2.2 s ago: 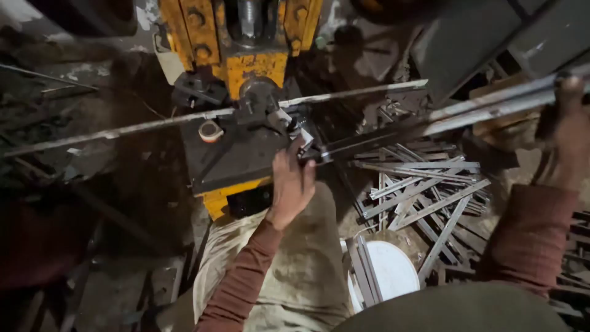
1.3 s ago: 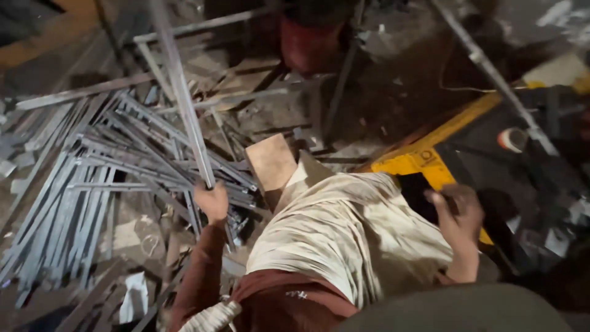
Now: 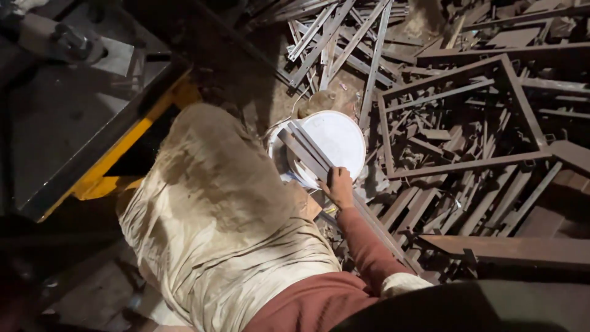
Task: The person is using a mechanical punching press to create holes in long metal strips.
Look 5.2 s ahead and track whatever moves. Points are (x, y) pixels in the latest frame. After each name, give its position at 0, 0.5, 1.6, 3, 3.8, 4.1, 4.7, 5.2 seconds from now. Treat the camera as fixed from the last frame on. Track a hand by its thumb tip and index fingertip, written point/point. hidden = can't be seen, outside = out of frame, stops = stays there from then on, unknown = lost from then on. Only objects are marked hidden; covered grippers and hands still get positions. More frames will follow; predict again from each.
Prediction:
long metal strip: (350, 196) (363, 201) (368, 195) (369, 205) (299, 190) (86, 315) outside outside
small white pen-like tool with black end: hidden hidden (338, 163) (350, 160) stops
left hand: (262, 312)/(249, 307) (93, 285)/(85, 277) (162, 213)/(137, 223) (146, 227)/(125, 232) (304, 215)/(308, 198) (282, 197)/(281, 184) outside outside
right hand: (319, 182)/(331, 168) (338, 190)/(338, 186) (342, 183)/(346, 179) (355, 210)/(362, 201) (323, 185)/(321, 158) (190, 230)/(204, 225) (123, 175)/(83, 145) (67, 158)/(40, 102)

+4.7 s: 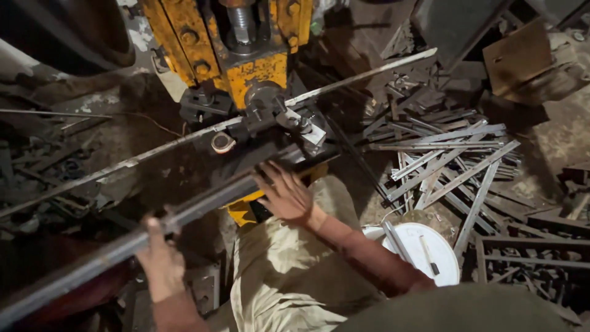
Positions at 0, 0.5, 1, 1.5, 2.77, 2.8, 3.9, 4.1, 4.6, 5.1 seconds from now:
long metal strip: (152, 232) (135, 181) (134, 173) (136, 170) (137, 170) (137, 170) (133, 167) (135, 169) (126, 165) (148, 162)
left hand: (156, 215)/(154, 212) (146, 176)/(131, 180) (137, 173)/(110, 172) (139, 167)/(120, 163) (138, 168)/(119, 168) (138, 168)/(119, 168) (135, 168)/(116, 164) (136, 169)/(123, 166) (130, 165)/(117, 166) (147, 165)/(137, 163)
right hand: (261, 199)/(254, 172) (230, 177)/(234, 140) (227, 180)/(230, 139) (227, 178)/(231, 138) (226, 177)/(230, 138) (226, 177)/(230, 138) (226, 174)/(228, 136) (225, 176)/(228, 136) (226, 176)/(229, 136) (230, 174)/(242, 134)

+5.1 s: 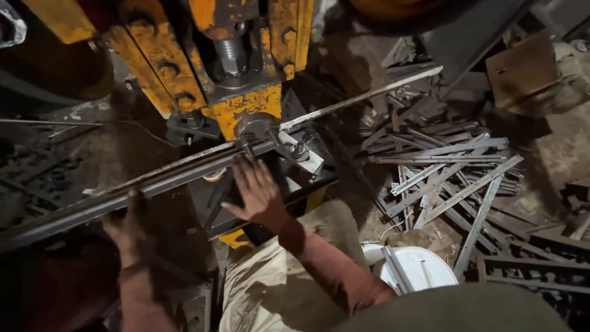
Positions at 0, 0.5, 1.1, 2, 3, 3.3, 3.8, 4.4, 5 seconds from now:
long metal strip: (134, 192) (147, 190) (145, 191) (146, 190) (141, 191) (143, 192) (163, 184) (195, 168) (209, 168)
left hand: (133, 193)/(123, 190) (163, 183)/(152, 178) (163, 183)/(161, 181) (163, 183)/(162, 179) (162, 182)/(160, 178) (158, 179)/(158, 181) (182, 173)/(177, 170) (156, 177)/(155, 169) (198, 177)/(195, 179)
right hand: (222, 202)/(235, 160) (247, 184)/(261, 150) (247, 184)/(261, 149) (248, 184)/(260, 150) (248, 183)/(259, 149) (247, 182)/(259, 148) (259, 184)/(274, 150) (288, 169)/(303, 133) (311, 146)/(332, 111)

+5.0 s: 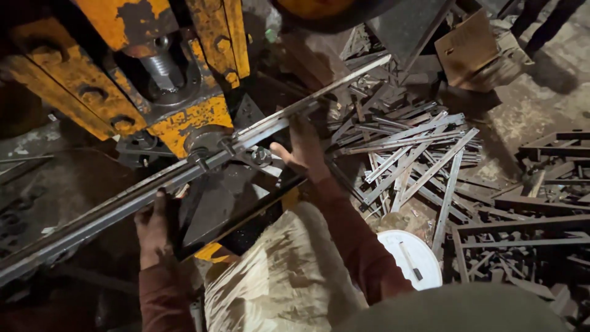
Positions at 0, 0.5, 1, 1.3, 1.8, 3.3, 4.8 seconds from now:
long metal strip: (168, 184) (170, 182) (167, 184) (161, 184) (163, 186) (158, 187) (222, 156)
left hand: (159, 195)/(157, 197) (147, 193)/(150, 186) (150, 192)/(158, 189) (148, 193)/(155, 193) (149, 194)/(159, 191) (147, 192)/(156, 192) (159, 188)/(157, 185)
right hand: (271, 146)/(287, 108) (271, 147)/(292, 111) (270, 146)/(290, 114) (269, 145)/(290, 114) (270, 145)/(289, 114) (270, 143)/(289, 110) (319, 109)/(321, 90)

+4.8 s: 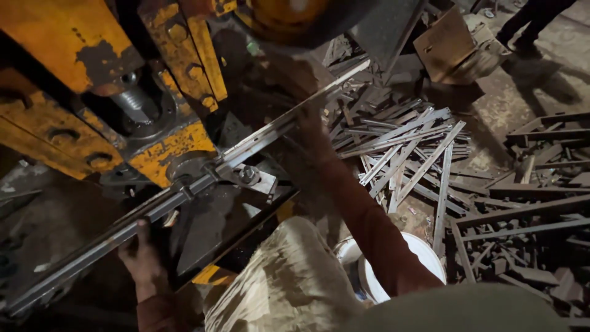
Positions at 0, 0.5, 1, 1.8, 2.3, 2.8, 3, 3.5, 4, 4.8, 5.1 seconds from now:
long metal strip: (205, 180) (203, 180) (196, 181) (192, 185) (192, 184) (191, 181) (194, 181) (203, 177) (207, 174) (247, 139) (250, 139)
left hand: (143, 220)/(141, 216) (145, 216)/(144, 215) (141, 217)/(132, 214) (143, 219)/(133, 218) (149, 219)/(153, 227) (123, 220)/(132, 221) (124, 222)/(133, 218) (137, 219)/(133, 224) (113, 244)/(115, 246) (125, 224)/(127, 221) (127, 223)/(129, 218)
right hand: (298, 123)/(297, 105) (302, 120)/(297, 103) (300, 119)/(292, 106) (298, 120)/(292, 110) (298, 115)/(291, 103) (301, 116)/(294, 101) (301, 114)/(296, 100) (267, 133)/(265, 132) (270, 119)/(272, 116) (297, 102)/(296, 100) (300, 98)/(298, 100)

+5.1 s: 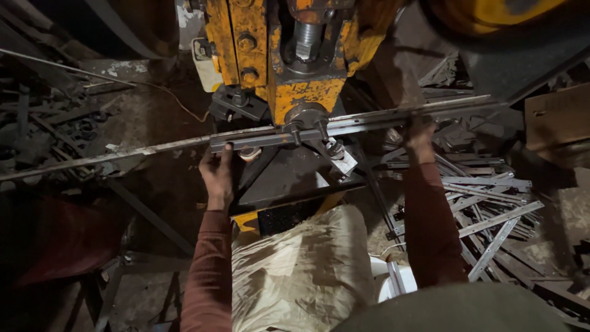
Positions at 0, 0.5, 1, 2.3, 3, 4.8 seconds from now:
right hand: (413, 109)/(409, 110) (415, 109)/(411, 112) (378, 114)/(391, 114) (378, 113)/(385, 110) (383, 113)/(390, 112) (359, 122)/(355, 126)

